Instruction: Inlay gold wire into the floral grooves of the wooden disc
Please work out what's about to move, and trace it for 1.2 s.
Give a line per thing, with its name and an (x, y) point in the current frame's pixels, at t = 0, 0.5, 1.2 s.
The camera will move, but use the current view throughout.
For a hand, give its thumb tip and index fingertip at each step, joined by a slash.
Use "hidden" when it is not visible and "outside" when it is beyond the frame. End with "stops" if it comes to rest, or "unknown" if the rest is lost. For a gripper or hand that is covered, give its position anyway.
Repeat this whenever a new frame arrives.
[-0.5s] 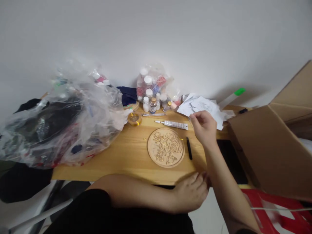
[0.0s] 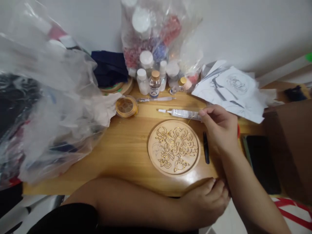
thin gold wire piece: (190, 120) (192, 129) (194, 128)
right hand: (200, 112)/(201, 116) (203, 114)/(204, 117) (206, 116)/(205, 116)

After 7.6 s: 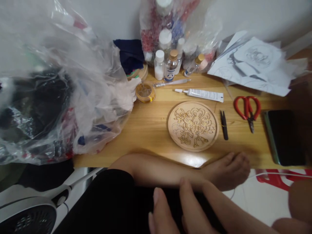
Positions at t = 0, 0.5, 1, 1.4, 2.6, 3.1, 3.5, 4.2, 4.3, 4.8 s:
thin gold wire piece: (216, 113) (216, 113) hidden hidden hidden hidden hidden (223, 104) (223, 105) (223, 108)
left hand: (243, 175)/(249, 165) (240, 183)/(250, 175) (244, 178)/(248, 167) (245, 178)/(250, 166) (243, 177)/(252, 164) (243, 175)/(251, 164) (246, 176)/(248, 163) stops

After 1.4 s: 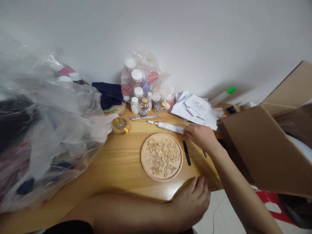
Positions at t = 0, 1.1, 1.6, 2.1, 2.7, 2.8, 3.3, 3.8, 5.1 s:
thin gold wire piece: hidden hidden hidden hidden (183, 135) (183, 136) (182, 138) (194, 131) hidden
left hand: (207, 203)/(209, 189) (204, 202)/(209, 187) (205, 200)/(210, 187) (207, 201)/(208, 187) (206, 202)/(209, 188) (206, 202)/(209, 188) (206, 202)/(209, 188) (206, 203)/(209, 188) (202, 193)/(203, 191)

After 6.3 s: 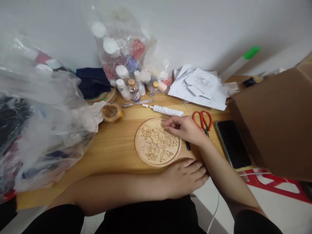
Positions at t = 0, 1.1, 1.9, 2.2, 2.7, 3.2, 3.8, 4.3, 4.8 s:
thin gold wire piece: (162, 124) hidden hidden hidden hidden hidden hidden hidden (157, 134)
black tweezers: (188, 145) (188, 145) (188, 111) (183, 129) (179, 132) (177, 133) (159, 131) (157, 128) (183, 126)
wooden disc with floral grooves: (158, 142) (152, 143) stops
left hand: (198, 182)/(208, 175) (170, 200)/(176, 176) (185, 176)/(190, 163) (186, 176)/(190, 162) (186, 177)/(190, 163) (186, 176)/(190, 162) (183, 174)/(187, 163) (189, 181)/(193, 171) (151, 134)/(153, 140)
right hand: (166, 128)/(166, 129) (194, 137)/(187, 134) (178, 114)/(169, 113) (170, 134)/(166, 128) (167, 135)/(165, 132) (168, 136)/(162, 134) (149, 136)/(143, 135) (145, 134)/(141, 133) (167, 132)/(167, 130)

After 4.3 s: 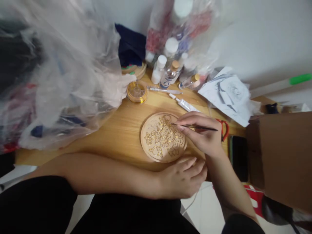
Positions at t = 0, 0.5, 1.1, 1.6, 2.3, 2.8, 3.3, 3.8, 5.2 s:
thin gold wire piece: hidden (207, 136) (251, 151) (245, 149) (226, 141) (228, 144) (230, 144) (278, 179) hidden
black tweezers: (195, 127) (240, 137) (289, 155) (285, 154) (260, 151) (259, 153) (262, 157) outside hidden
left hand: (202, 184)/(205, 175) (207, 135)/(197, 140) (257, 157)/(244, 154) (249, 145)/(237, 155) (225, 143)/(219, 145) (231, 146)/(223, 151) (228, 147)/(225, 150) (271, 174)/(277, 184) unknown
right hand: (177, 128)/(177, 127) (220, 138)/(217, 135) (279, 160)/(255, 146) (269, 157)/(254, 146) (235, 146)/(227, 144) (227, 148)/(227, 145) (229, 146)/(231, 149) (293, 176)/(310, 166) unknown

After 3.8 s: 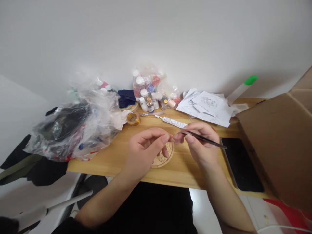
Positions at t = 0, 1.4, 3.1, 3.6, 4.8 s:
thin gold wire piece: (173, 138) hidden (153, 173) (159, 175) hidden
black tweezers: (203, 138) hidden (186, 223) (196, 227) hidden

